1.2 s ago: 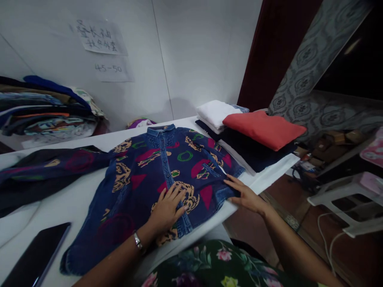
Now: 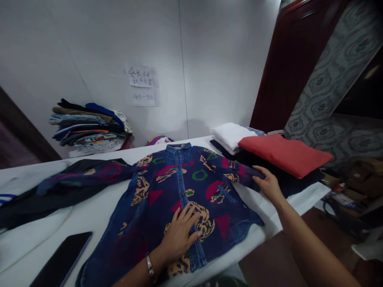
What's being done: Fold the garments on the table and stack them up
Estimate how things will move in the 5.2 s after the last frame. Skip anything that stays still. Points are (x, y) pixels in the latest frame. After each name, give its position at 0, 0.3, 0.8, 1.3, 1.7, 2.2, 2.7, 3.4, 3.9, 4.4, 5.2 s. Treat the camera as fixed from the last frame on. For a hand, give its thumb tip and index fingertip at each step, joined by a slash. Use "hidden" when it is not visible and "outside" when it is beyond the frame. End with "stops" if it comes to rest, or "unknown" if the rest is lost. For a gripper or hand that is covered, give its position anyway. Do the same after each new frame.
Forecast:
navy patterned shirt with denim trim: (178, 201) (176, 202) (179, 204) (180, 206) (162, 207) (160, 209) (167, 209) (165, 205) (161, 206) (160, 208) (167, 212)
left hand: (200, 234)/(203, 214) (199, 203)/(201, 199) (197, 180)/(197, 180) (184, 134)/(181, 135) (148, 136)/(146, 136) (138, 158)/(138, 160) (170, 172)/(167, 178) (173, 174)/(173, 176) (179, 192)/(173, 180) (175, 215)/(176, 200) (158, 205)/(160, 198)
right hand: (254, 176)/(252, 167) (237, 167)/(235, 153) (229, 198)/(225, 186) (238, 203)/(233, 187) (186, 228)/(177, 213) (190, 203)/(184, 193) (184, 217)/(182, 203) (180, 235)/(174, 217) (179, 237)/(174, 220) outside/(157, 263) (180, 176)/(183, 170)

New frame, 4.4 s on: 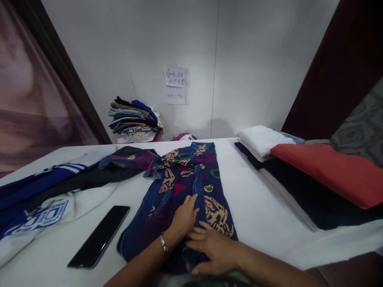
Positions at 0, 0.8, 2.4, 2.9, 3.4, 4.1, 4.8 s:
navy patterned shirt with denim trim: (183, 199) (186, 204) (185, 199) (189, 199) (190, 197) stops
left hand: (195, 209)/(197, 195) (181, 196)/(183, 190) (196, 224)/(208, 223) (209, 211)/(212, 208) (205, 166)/(199, 166) (192, 171)/(193, 168) (199, 165)/(198, 166)
right hand: (193, 280)/(179, 249) (202, 173)/(205, 167) (211, 166)/(209, 161) (216, 155)/(215, 154) (214, 146)/(215, 146) (210, 151)/(213, 146) (214, 150)/(215, 145)

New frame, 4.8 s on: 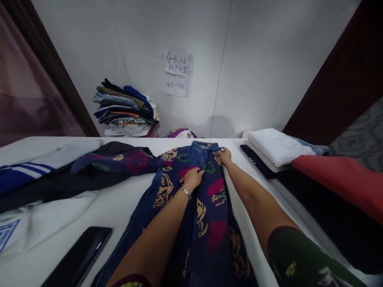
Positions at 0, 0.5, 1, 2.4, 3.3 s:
navy patterned shirt with denim trim: (189, 206) (189, 205) (188, 205) (186, 217) (184, 222)
left hand: (203, 171)/(201, 171) (196, 170)/(197, 173) (197, 171)/(197, 174) (218, 232)/(218, 229) outside/(237, 265)
right hand: (218, 152)/(220, 147) (216, 154)/(218, 148) (202, 160)/(205, 154) (228, 255)/(219, 251) (239, 237)/(235, 219)

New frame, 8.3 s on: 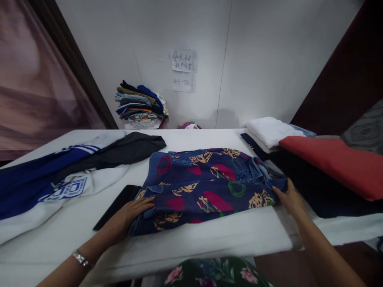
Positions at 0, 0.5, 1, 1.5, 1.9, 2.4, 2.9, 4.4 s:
navy patterned shirt with denim trim: (206, 187) (205, 187) (209, 187) (210, 187) (210, 191) (207, 191) (202, 190) (197, 188)
left hand: (138, 219)/(153, 208) (175, 209)/(176, 192) (179, 187)/(177, 176) (184, 190)/(181, 180) stops
right hand: (272, 189)/(283, 180) (228, 193)/(226, 178) (229, 197)/(226, 184) (207, 148)/(205, 148) (200, 148)/(198, 148) (193, 145)/(193, 144) (168, 157)/(172, 158) (164, 157)/(163, 158)

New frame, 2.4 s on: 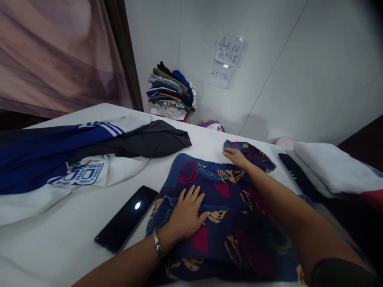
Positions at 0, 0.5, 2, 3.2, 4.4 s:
navy patterned shirt with denim trim: (230, 215) (228, 216) (228, 217) (232, 215) (222, 211)
right hand: (225, 153)/(223, 151) (194, 160)/(198, 162) (192, 161)/(190, 161) (190, 178)/(193, 164) (270, 167)/(270, 171)

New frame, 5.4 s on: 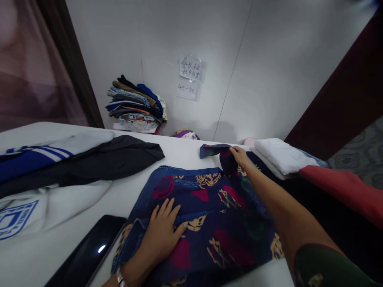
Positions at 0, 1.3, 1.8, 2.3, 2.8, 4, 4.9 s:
navy patterned shirt with denim trim: (209, 215) (221, 220) (213, 220) (219, 234) (219, 234) (225, 235) (236, 248)
left hand: (183, 222)/(180, 206) (176, 175)/(173, 169) (172, 170)/(171, 168) (159, 230)/(172, 223) (153, 224)/(160, 219) (199, 234)/(199, 213) (278, 247)/(272, 220)
right hand: (231, 148)/(230, 154) (260, 188)/(255, 184) unknown

